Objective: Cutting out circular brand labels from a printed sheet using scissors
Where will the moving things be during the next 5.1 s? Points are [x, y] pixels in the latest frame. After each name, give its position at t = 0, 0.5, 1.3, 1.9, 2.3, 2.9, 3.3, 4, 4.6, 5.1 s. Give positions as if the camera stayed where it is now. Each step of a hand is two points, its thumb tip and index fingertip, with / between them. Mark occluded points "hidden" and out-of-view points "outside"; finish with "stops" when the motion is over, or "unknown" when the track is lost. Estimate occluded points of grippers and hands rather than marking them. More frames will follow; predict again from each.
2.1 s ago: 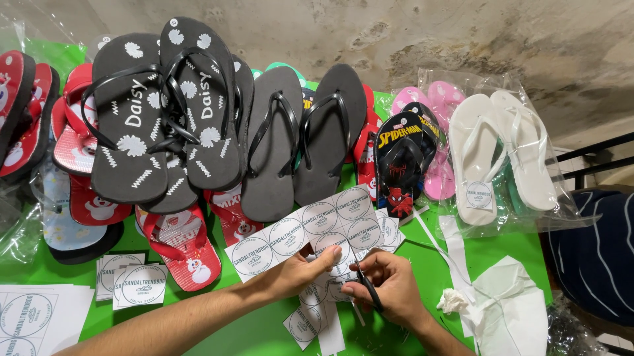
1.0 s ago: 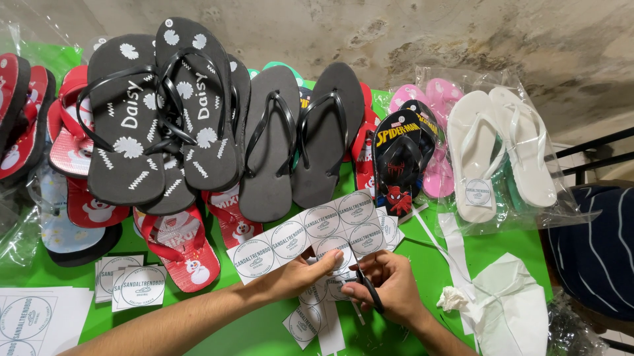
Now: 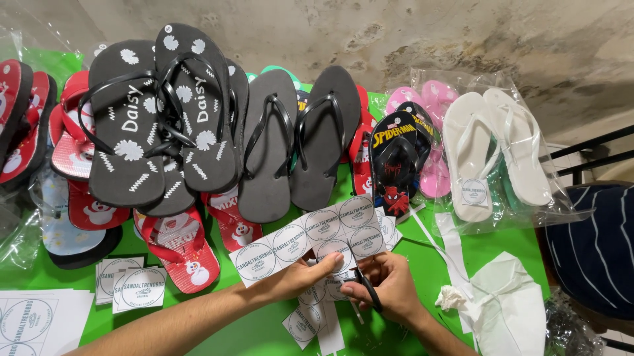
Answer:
printed sheet of circular labels: [320, 236] [319, 236] [319, 237] [321, 239] [321, 240] [321, 239] [322, 238] [320, 211] [331, 230] [350, 234]
black-handled scissors: [361, 276] [360, 276] [360, 276] [361, 276] [361, 276] [360, 276] [361, 275] [374, 246] [401, 220] [407, 232]
left hand: [341, 255]/[333, 267] [340, 255]/[341, 259] [339, 255]/[345, 251] [340, 257]/[342, 246] [340, 257]/[343, 241] [341, 256]/[343, 235] [341, 255]/[344, 236] [362, 240]/[344, 224] [359, 260]/[349, 214] [350, 253]/[347, 249]
right hand: [342, 289]/[352, 273] [342, 290]/[356, 274] [342, 290]/[358, 273] [341, 289]/[347, 275] [341, 289]/[351, 276] [341, 288]/[353, 277] [342, 287]/[351, 272] [352, 257]/[362, 237] [370, 229]/[382, 215] [377, 245]/[388, 229]

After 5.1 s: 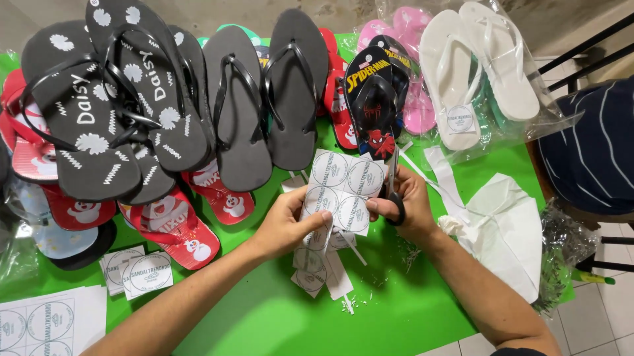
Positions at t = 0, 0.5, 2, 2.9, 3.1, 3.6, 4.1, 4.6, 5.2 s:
printed sheet of circular labels: [334, 195] [325, 200] [327, 210] stops
black-handled scissors: [393, 186] [373, 223] [359, 242] stops
right hand: [363, 203]/[373, 185] [352, 236]/[362, 214] [340, 254]/[346, 238] [341, 251]/[351, 238] [341, 252]/[351, 238] stops

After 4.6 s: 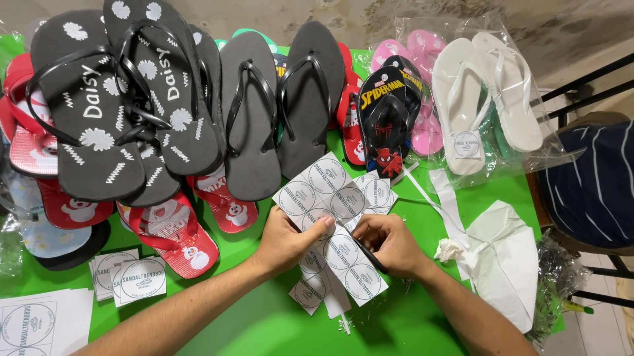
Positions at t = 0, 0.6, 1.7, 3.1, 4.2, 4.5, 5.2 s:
left hand: [333, 216]/[334, 207] [339, 220]/[339, 207] [336, 221]/[335, 210] [334, 218]/[334, 200] [333, 219]/[326, 198] [333, 218]/[326, 198] [326, 215]/[321, 196]

